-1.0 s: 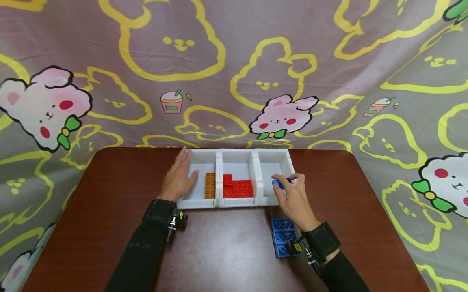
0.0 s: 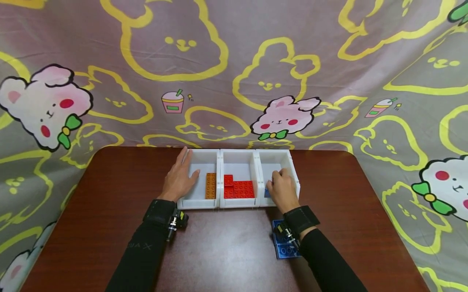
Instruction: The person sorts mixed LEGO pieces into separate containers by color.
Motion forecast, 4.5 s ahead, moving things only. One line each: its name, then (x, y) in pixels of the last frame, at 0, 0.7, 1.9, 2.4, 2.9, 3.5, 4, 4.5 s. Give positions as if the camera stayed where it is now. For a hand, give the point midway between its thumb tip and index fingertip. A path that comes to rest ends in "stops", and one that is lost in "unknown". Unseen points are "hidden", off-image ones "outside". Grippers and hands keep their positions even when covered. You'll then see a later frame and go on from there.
blue LEGO brick: (279, 225) (279, 225) (279, 225) (279, 225) (279, 214) (275, 181) (270, 184) (269, 186)
right hand: (269, 183) (264, 192) (267, 187) (277, 215) (269, 210) (268, 180) (264, 182) (262, 180)

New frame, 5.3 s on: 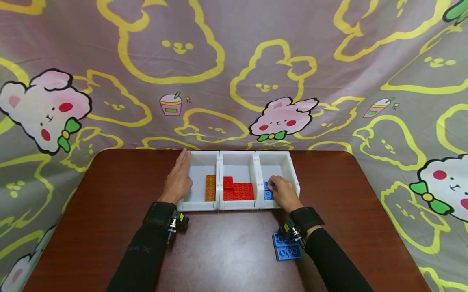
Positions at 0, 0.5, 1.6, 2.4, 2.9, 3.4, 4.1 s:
blue LEGO brick: (282, 240) (282, 240) (278, 224) (279, 216) (279, 177) (269, 173) (266, 175)
right hand: (265, 187) (270, 192) (271, 233) (272, 208) (271, 175) (265, 174) (261, 175)

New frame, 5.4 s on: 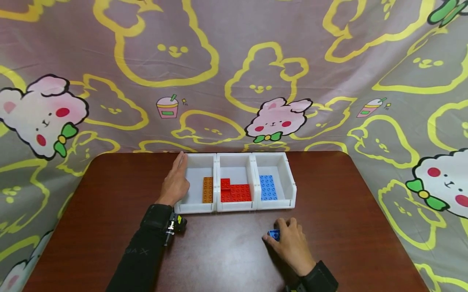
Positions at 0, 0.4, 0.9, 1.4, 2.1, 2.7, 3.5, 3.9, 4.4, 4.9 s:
blue LEGO brick: (275, 235) (276, 225) (276, 176) (265, 167) (263, 170) stops
small red LEGO brick: (225, 183) (225, 183) (225, 183) (225, 183) (225, 183) (225, 183) (225, 183) (225, 183) (226, 182) (226, 170)
left hand: (181, 166) (181, 165) (180, 166) (181, 166) (181, 166) (181, 166) (183, 164) (211, 176) (226, 202) (222, 190)
right hand: (266, 231) (267, 222) (266, 175) (259, 166) (259, 168) (260, 171) (277, 163) stops

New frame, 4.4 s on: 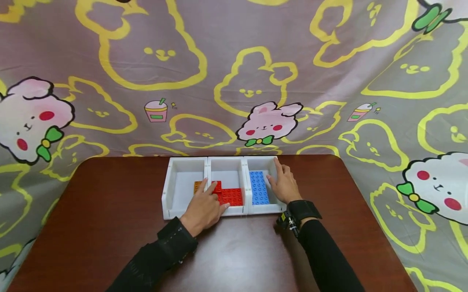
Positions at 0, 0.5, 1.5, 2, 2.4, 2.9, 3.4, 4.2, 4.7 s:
small red LEGO brick: (217, 186) (217, 174) (229, 177) (235, 176) (236, 176) (236, 176) (236, 176) (238, 191) (239, 199)
left hand: (216, 207) (212, 195) (216, 185) (224, 179) (233, 203) (225, 202) (227, 196) (234, 196) (234, 193)

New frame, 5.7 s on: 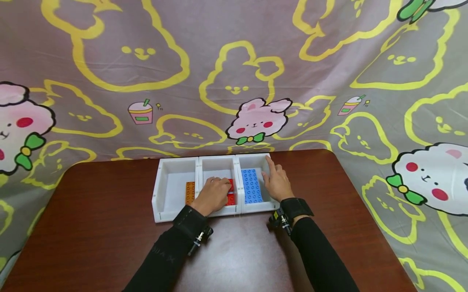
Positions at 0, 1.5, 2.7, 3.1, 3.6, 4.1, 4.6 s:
small red LEGO brick: (231, 200) (231, 200) (230, 199) (230, 191) stops
small red LEGO brick: (230, 184) (228, 185) (228, 185) (227, 177) stops
left hand: (225, 190) (209, 192) (224, 201) (223, 193) (224, 194) (223, 191) (222, 187)

